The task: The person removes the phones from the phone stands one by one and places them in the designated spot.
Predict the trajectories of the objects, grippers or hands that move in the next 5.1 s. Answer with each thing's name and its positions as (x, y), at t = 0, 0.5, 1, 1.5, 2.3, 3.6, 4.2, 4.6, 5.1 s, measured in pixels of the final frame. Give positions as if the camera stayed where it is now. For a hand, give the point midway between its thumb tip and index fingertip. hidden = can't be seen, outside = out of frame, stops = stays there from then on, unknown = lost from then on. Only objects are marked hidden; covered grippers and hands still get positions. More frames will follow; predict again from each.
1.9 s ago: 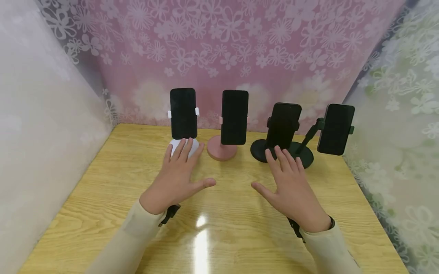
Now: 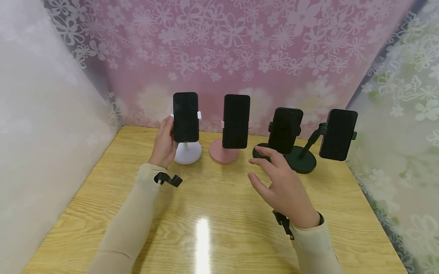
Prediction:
white phone stand: (186, 145) (187, 147) (187, 160) (204, 196) (232, 203) (228, 205) (229, 204) (203, 192) (205, 194)
black smartphone: (186, 117) (187, 118) (178, 126) (213, 157) (231, 176) (225, 177) (225, 178) (227, 178) (229, 176)
left hand: (179, 116) (181, 118) (173, 122) (206, 149) (224, 166) (219, 165) (218, 166) (217, 175) (217, 179)
right hand: (254, 169) (255, 168) (265, 158) (259, 165) (251, 194) (242, 195) (246, 193) (252, 185) (255, 180)

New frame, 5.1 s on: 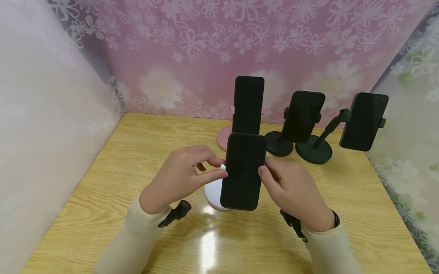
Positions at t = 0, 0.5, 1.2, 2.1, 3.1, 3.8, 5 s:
right hand: (270, 175) (270, 176) (267, 176) (268, 177) (262, 146) (230, 134) (241, 150)

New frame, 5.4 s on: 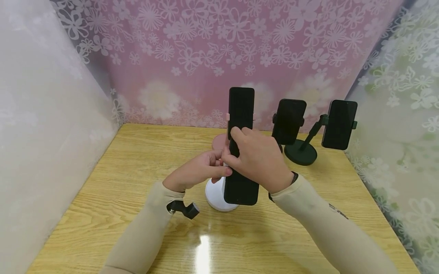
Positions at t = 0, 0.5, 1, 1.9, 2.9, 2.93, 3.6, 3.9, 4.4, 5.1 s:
black smartphone: (243, 170) (240, 170) (241, 170) (242, 170) (244, 170) (244, 170) (240, 186) (262, 199) (294, 197) (289, 199)
left hand: (235, 170) (237, 170) (235, 169) (232, 171) (234, 167) (234, 167) (244, 165) stops
right hand: (238, 147) (239, 148) (238, 148) (242, 148) (238, 142) (238, 142) (246, 157) (271, 184) (291, 180) (283, 181)

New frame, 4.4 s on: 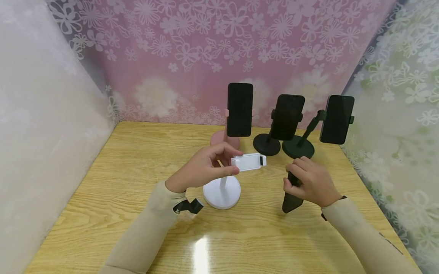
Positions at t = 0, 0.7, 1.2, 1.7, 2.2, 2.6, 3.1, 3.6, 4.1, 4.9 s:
white phone stand: (224, 181) (224, 180) (224, 180) (224, 181) (224, 180) (223, 180) (224, 180) (225, 177) (202, 161) (154, 125)
black smartphone: (294, 192) (288, 194) (282, 194) (282, 196) (281, 192) stops
left hand: (244, 163) (243, 163) (243, 163) (243, 164) (244, 164) (242, 164) (240, 167) (239, 162) (200, 132) (144, 101)
right hand: (290, 175) (282, 177) (272, 177) (272, 180) (271, 157) (264, 148) (274, 149) (281, 149) (281, 149) (276, 149)

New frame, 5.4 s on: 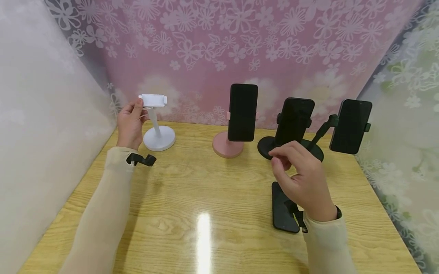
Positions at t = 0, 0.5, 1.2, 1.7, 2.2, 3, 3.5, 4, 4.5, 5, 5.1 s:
pink phone stand: (228, 141) (228, 141) (228, 141) (228, 141) (228, 141) (226, 149) (222, 177) (196, 194) (191, 205) (195, 195) (195, 195)
large black smartphone: (243, 113) (243, 113) (243, 113) (243, 113) (243, 113) (238, 118) (235, 142) (212, 167) (212, 185) (216, 172) (217, 172)
left hand: (148, 100) (141, 100) (209, 150) (209, 148) (207, 147) (207, 153) (212, 157) (204, 178) (201, 193) (207, 182) (210, 182)
right hand: (275, 159) (273, 157) (272, 152) (261, 144) (264, 119) (253, 121) (254, 144) (237, 166) (233, 181) (234, 170) (235, 174)

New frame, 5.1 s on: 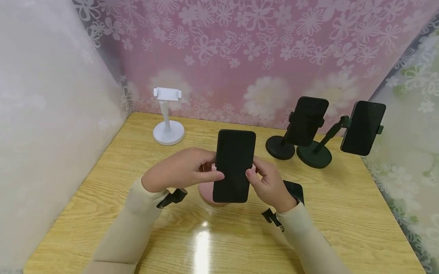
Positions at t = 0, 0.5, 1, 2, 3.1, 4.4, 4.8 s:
left hand: (225, 176) (229, 171) (230, 172) (236, 172) (229, 173) (227, 172) (226, 171)
right hand: (249, 170) (251, 172) (253, 172) (235, 136) (233, 142) (230, 138) (232, 137)

